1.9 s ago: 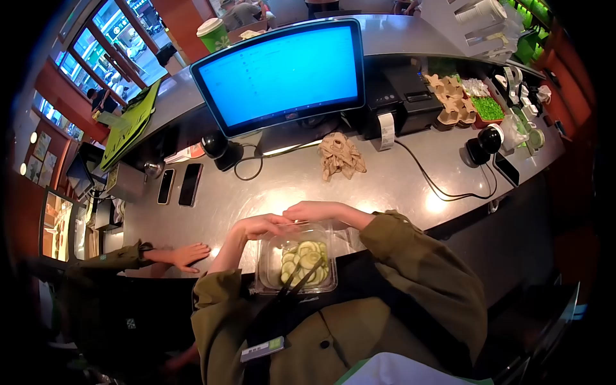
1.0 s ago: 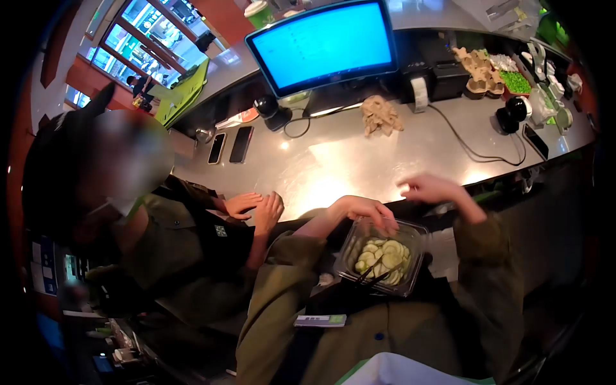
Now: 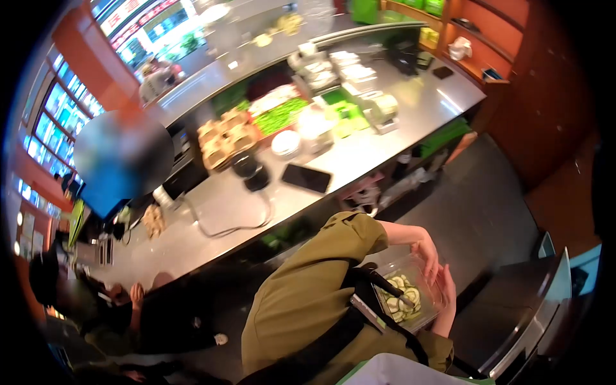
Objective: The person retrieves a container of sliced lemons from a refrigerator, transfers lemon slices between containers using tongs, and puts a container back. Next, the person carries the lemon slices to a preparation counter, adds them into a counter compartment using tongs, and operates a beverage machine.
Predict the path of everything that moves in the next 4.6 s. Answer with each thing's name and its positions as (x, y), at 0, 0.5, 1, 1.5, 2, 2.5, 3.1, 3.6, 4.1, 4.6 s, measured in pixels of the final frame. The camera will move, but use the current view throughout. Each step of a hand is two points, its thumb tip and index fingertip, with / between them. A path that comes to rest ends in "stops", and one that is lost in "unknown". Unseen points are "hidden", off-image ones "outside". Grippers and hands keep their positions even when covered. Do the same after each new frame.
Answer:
small square clear container of lemon slices: (404, 292) (514, 252) (552, 197) (576, 219) (586, 245) hidden hidden hidden hidden hidden
black and steel tongs: (385, 284) (507, 226) (544, 175) (572, 217) (585, 242) hidden hidden hidden hidden hidden
left hand: (425, 277)/(429, 286) (533, 239)/(531, 246) (554, 181)/(554, 187) (577, 207)/(578, 210) (586, 236)/(588, 234) unknown
right hand: (446, 265)/(429, 263) (541, 257)/(533, 249) (565, 198)/(561, 192) (584, 222)/(584, 227) (587, 243)/(587, 247) unknown

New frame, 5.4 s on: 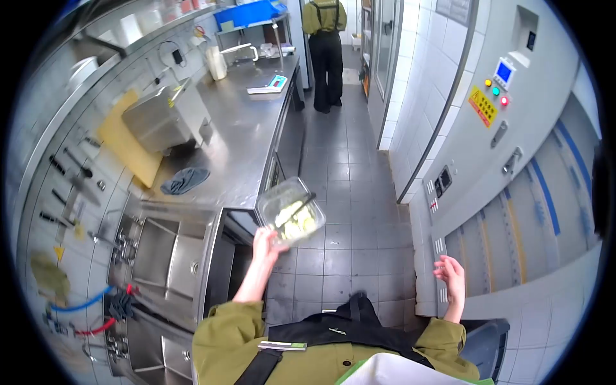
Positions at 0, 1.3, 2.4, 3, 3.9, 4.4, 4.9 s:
small square clear container of lemon slices: (292, 213) (241, 126) stops
black and steel tongs: (296, 210) (237, 114) stops
long clear container of lemon slices: hidden hidden hidden (269, 127) (269, 127) (269, 127) (256, 127)
stainless steel refrigerator door: (284, 166) (284, 166) (326, 192) (321, 197) (305, 214) (296, 223) (297, 222)
left hand: (274, 234)/(271, 230) (287, 108)/(288, 108) (362, 148)/(368, 161) (354, 174)/(358, 186) unknown
right hand: (447, 259)/(441, 257) (332, 78)/(331, 82) (328, 93)/(326, 97) (331, 116)/(330, 118) unknown

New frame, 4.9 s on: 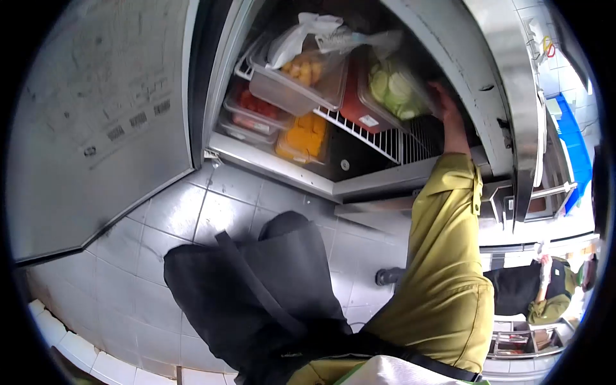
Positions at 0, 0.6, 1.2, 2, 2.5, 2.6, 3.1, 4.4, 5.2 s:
long clear container of lemon slices: (398, 87) (421, 132) (450, 223) (561, 95) (490, 10) stops
clear square plastic lid: hidden hidden (446, 268) hidden (542, 36) (549, 59) (551, 87) stops
stainless steel refrigerator door: (101, 125) (73, 155) (65, 186) (51, 216) hidden hidden hidden hidden hidden
right hand: (435, 87)/(429, 88) (459, 125)/(454, 122) (461, 248)/(456, 244) (581, 150)/(576, 158) (540, 55)/(537, 64) (549, 79)/(543, 83) (542, 94)/(543, 97) (578, 98)/(570, 70) unknown

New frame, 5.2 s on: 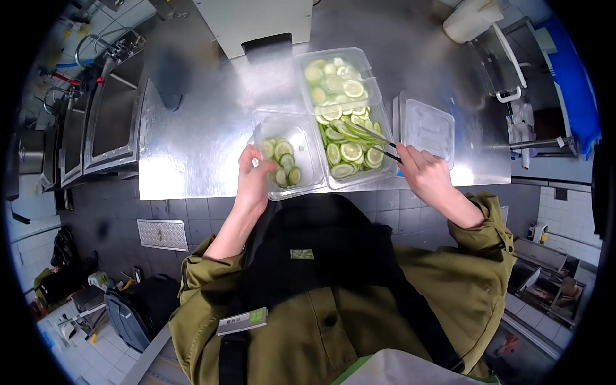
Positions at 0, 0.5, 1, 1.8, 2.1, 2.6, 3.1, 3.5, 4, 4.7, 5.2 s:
black and steel tongs: (375, 142) (304, 153) (386, 160) (375, 150) (365, 145) (316, 156) (367, 154) (368, 133) (326, 158) (382, 166) (381, 156)
left hand: (274, 166)/(262, 160) (264, 174)/(253, 168) (266, 174)/(256, 166) (267, 175)/(257, 167) (268, 174)/(259, 166) (267, 176)/(256, 169) (264, 178)/(258, 164) (264, 179)/(262, 154) (263, 179)/(258, 161) (264, 176)/(260, 159) (270, 174)/(261, 164)
right hand: (408, 167)/(403, 145) (344, 164)/(330, 141) (417, 176)/(409, 156) (399, 169)/(395, 149) (384, 156)/(377, 139) (345, 170)/(342, 146) (382, 172)/(385, 150) (379, 150)/(378, 139) (353, 176)/(354, 152) (395, 190)/(406, 170) (392, 181)/(394, 165)

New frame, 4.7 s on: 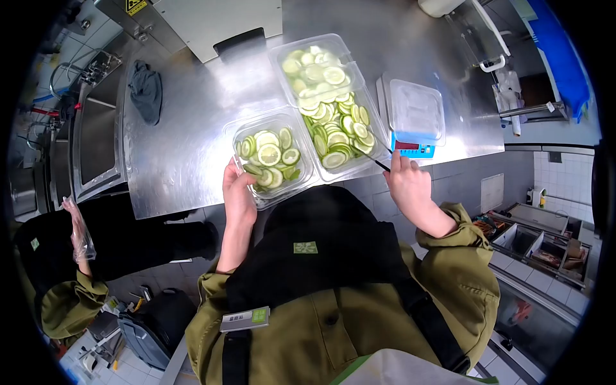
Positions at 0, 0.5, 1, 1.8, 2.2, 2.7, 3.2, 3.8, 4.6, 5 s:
black and steel tongs: (373, 151) (372, 141) (373, 136) (308, 160) (366, 130) (361, 131) (350, 142) (352, 144) (379, 147) (346, 140)
left hand: (254, 179)/(248, 162) (260, 176)/(250, 167) (260, 175)/(250, 165) (243, 179)/(236, 168) (247, 174)/(242, 163) (246, 174)/(243, 161) (249, 184)/(240, 174) (258, 177)/(249, 170) stops
right hand: (390, 175)/(399, 153) (386, 166)/(386, 149) (397, 158)/(395, 138) (339, 172)/(335, 149) (395, 152)/(391, 130) (379, 147)/(379, 133) (370, 169)/(377, 148) (372, 155)/(377, 152) (397, 151)/(401, 149) (365, 144)/(369, 143)

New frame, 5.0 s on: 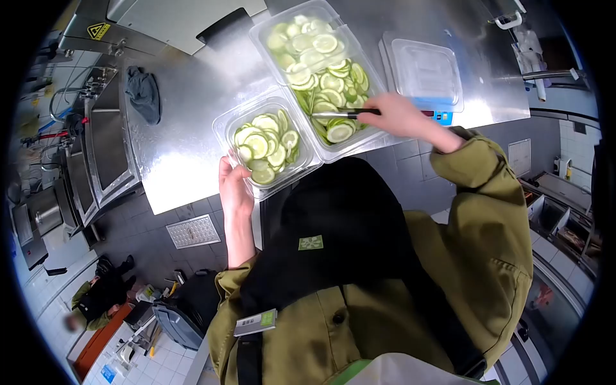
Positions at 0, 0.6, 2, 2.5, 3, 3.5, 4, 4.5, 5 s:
black and steel tongs: (345, 114) (309, 128) (370, 110) (365, 121) (364, 110) (288, 143) (364, 120) (348, 113) (371, 120)
right hand: (366, 116)/(372, 114) (339, 130)/(339, 117) (384, 109)/(386, 99) (380, 121)/(387, 117) (392, 114)/(392, 110) (327, 152)/(317, 123) (389, 129)/(401, 129) (360, 115)/(371, 118) (397, 130)/(403, 129)

